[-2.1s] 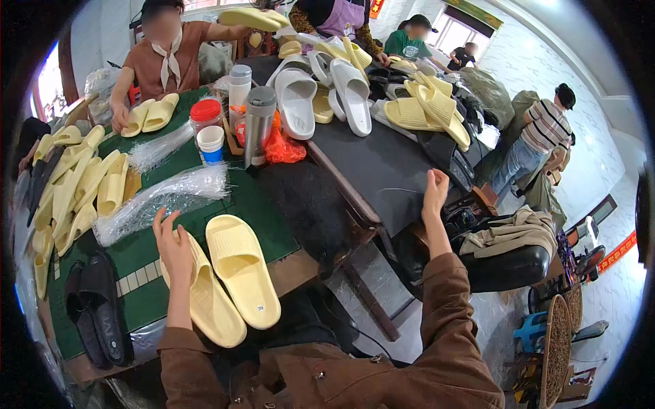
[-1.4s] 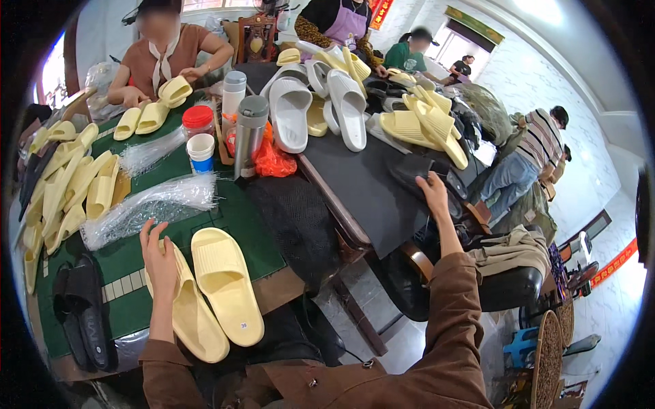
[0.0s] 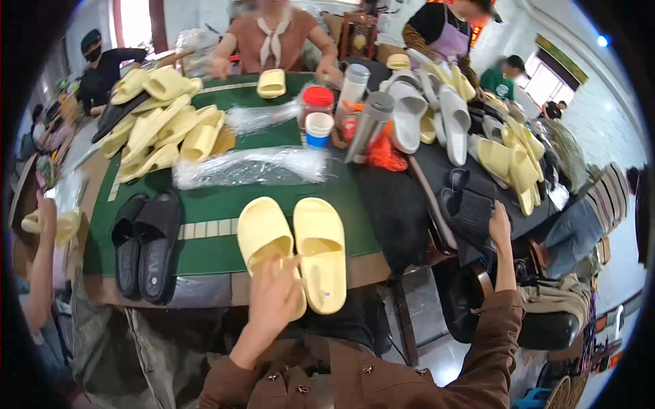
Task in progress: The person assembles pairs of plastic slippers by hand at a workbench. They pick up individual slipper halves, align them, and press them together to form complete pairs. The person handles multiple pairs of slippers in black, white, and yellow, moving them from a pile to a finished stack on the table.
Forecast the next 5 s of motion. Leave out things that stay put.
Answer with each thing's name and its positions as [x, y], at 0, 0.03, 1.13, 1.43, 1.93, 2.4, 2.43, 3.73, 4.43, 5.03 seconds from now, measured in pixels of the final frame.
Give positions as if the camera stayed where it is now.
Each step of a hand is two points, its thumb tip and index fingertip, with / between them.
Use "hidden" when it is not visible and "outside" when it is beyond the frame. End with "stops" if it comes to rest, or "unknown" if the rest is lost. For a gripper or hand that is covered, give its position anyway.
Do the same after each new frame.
pair of yellow slippers: [294, 254] [294, 253] [180, 244] [170, 240] stops
pair of black slippers: [469, 213] [470, 211] [330, 255] [289, 235] [280, 238] [285, 248] [284, 250] [284, 256] stops
thin clear plastic tie: hidden hidden hidden hidden hidden hidden hidden [309, 174] [275, 209] [298, 264]
left hand: [290, 277]/[287, 257] [299, 277]/[294, 256] [177, 250]/[176, 233] [172, 249]/[167, 230] [261, 218]/[254, 195] [295, 238]/[291, 210] [295, 240]/[292, 213] [297, 242]/[295, 219] [268, 232]/[278, 220] [291, 299]/[304, 299]
right hand: [491, 212]/[494, 200] [492, 212]/[495, 201] [350, 238]/[350, 228] [298, 226]/[307, 225] [323, 226]/[322, 206] [309, 104]/[287, 104] [320, 83]/[298, 80] [323, 174]/[318, 174] [304, 265]/[293, 272] [317, 245]/[309, 250]

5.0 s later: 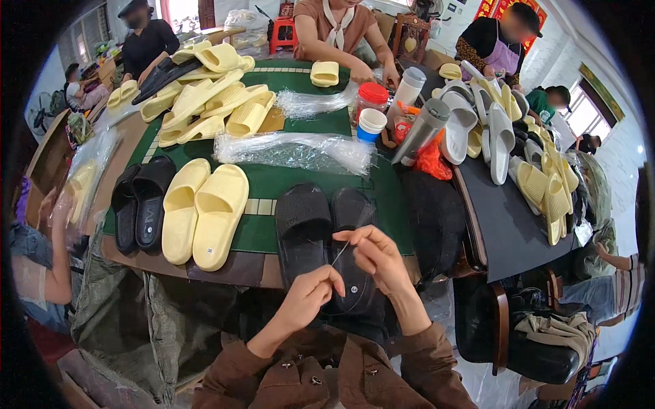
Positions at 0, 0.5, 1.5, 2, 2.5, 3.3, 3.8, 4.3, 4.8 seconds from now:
thin clear plastic tie: [339, 255] [333, 270] [333, 255] [336, 251] [337, 235] [332, 203] [326, 205] [324, 193] [326, 195]
left hand: [324, 289]/[337, 291] [326, 273]/[337, 270] [333, 248]/[311, 221] [337, 247]/[318, 226] [338, 242]/[323, 235] [341, 238]/[325, 230] [341, 238]/[324, 229] [323, 181]/[322, 175] [323, 180]/[320, 178]
right hand: [361, 238]/[353, 242] [350, 247]/[340, 249] [343, 241]/[346, 231] [340, 231]/[342, 236] [352, 226]/[349, 221] [328, 185]/[329, 181] [325, 183]/[323, 183] [332, 178]/[331, 176] [332, 180]/[331, 178]

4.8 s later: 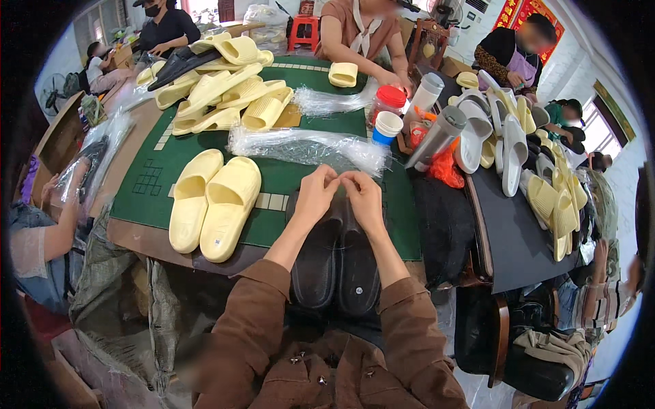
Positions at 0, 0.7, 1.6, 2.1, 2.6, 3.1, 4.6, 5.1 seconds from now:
pair of grey-white slippers: [492, 145] [492, 145] [492, 145] [492, 145] [492, 145] [492, 145] [497, 141] [571, 201]
thin clear plastic tie: [339, 194] [340, 195] [340, 196] [340, 194] [339, 192] [348, 187] [336, 239] [336, 239]
right hand: [346, 180]/[345, 177] [347, 179]/[343, 176] [344, 181]/[344, 178] [346, 179]/[345, 177] [344, 180]/[341, 179] [382, 165]/[374, 171] [494, 162]/[491, 168] [591, 229]/[581, 223]

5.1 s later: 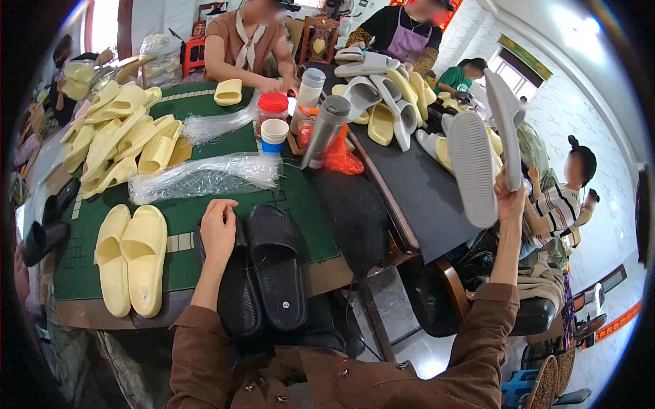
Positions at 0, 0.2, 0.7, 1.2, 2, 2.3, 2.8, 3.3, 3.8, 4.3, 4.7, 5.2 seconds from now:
pair of yellow slippers: [131, 259] [131, 259] [131, 259] [131, 259] [131, 259] [131, 259] [78, 261] [67, 265] stops
pair of black slippers: [256, 268] [256, 268] [256, 268] [256, 268] [254, 264] [249, 265] [139, 261] [121, 251] [118, 260] stops
pair of grey-white slippers: [488, 151] [496, 165] [435, 189] [430, 189] [417, 208] [416, 206] [414, 208] [406, 212] [268, 253] [246, 259] [246, 255] [249, 259]
left hand: [232, 207]/[235, 204] [229, 207]/[233, 204] [230, 207]/[234, 203] [231, 208]/[235, 204] [268, 273]/[263, 250] [266, 270]/[252, 250] [137, 264]/[134, 247] [126, 265]/[119, 240] [192, 258]/[189, 234] [231, 249]/[216, 223] [256, 235]/[252, 210] [260, 244]/[257, 221]
right hand: [519, 171]/[507, 168] [514, 176]/[504, 176] [434, 211]/[438, 216] [429, 179]/[440, 177] [423, 197]/[427, 188] [422, 196]/[426, 181] [421, 197]/[426, 183] [418, 205]/[419, 190] [279, 238]/[281, 228] [281, 246]/[277, 221] [332, 77]/[311, 59] [291, 183]/[287, 183]

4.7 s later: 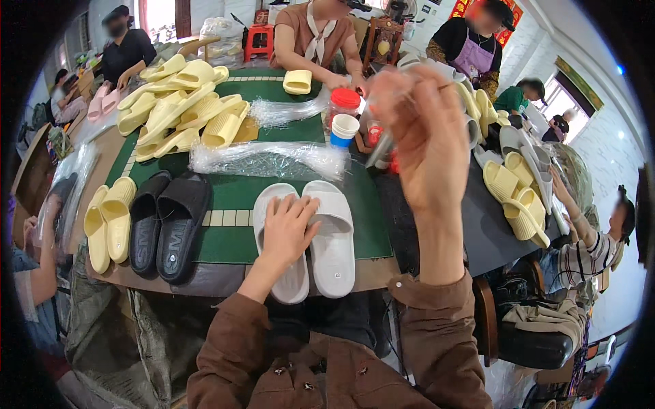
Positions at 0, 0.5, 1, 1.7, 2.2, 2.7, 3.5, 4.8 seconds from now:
thin clear plastic tie: hidden hidden [336, 179] [328, 185] [300, 228] [331, 263] [332, 329] [319, 313]
left hand: [315, 224]/[316, 199] [318, 232]/[319, 210] [318, 231]/[321, 208] [320, 221]/[315, 199] [265, 202]/[277, 197] [319, 284]/[320, 274] [290, 275]/[302, 272] [293, 264]/[286, 241]
right hand: [430, 90]/[409, 69] [354, 180]/[349, 179] [354, 178]/[351, 174] [352, 180]/[347, 179] [352, 258]/[345, 267] [370, 238]/[358, 244] [363, 254]/[348, 244] [334, 247]/[331, 236]

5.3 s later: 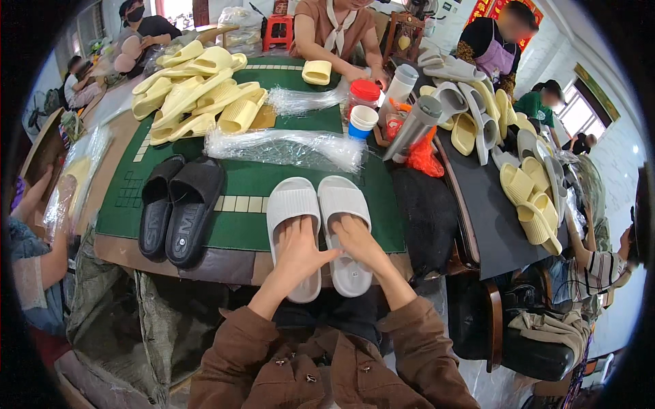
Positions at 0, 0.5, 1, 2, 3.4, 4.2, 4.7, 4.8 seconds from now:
thin clear plastic tie: [333, 258] [329, 234] [333, 213] [314, 193] [319, 176] [317, 175] [313, 172] [312, 172]
left hand: [337, 252]/[307, 214] [330, 232]/[311, 215] [331, 231]/[314, 225] [331, 228]/[315, 226] [317, 177]/[317, 167] [313, 175]/[311, 172] [307, 172]/[307, 172] [308, 171]/[308, 172]
right hand: [334, 226]/[337, 224] [331, 220]/[332, 225] [350, 191]/[346, 190] [303, 173]/[304, 172] [322, 169]/[321, 172] [327, 164]/[324, 167] [322, 172]/[317, 168] [321, 174]/[315, 169]

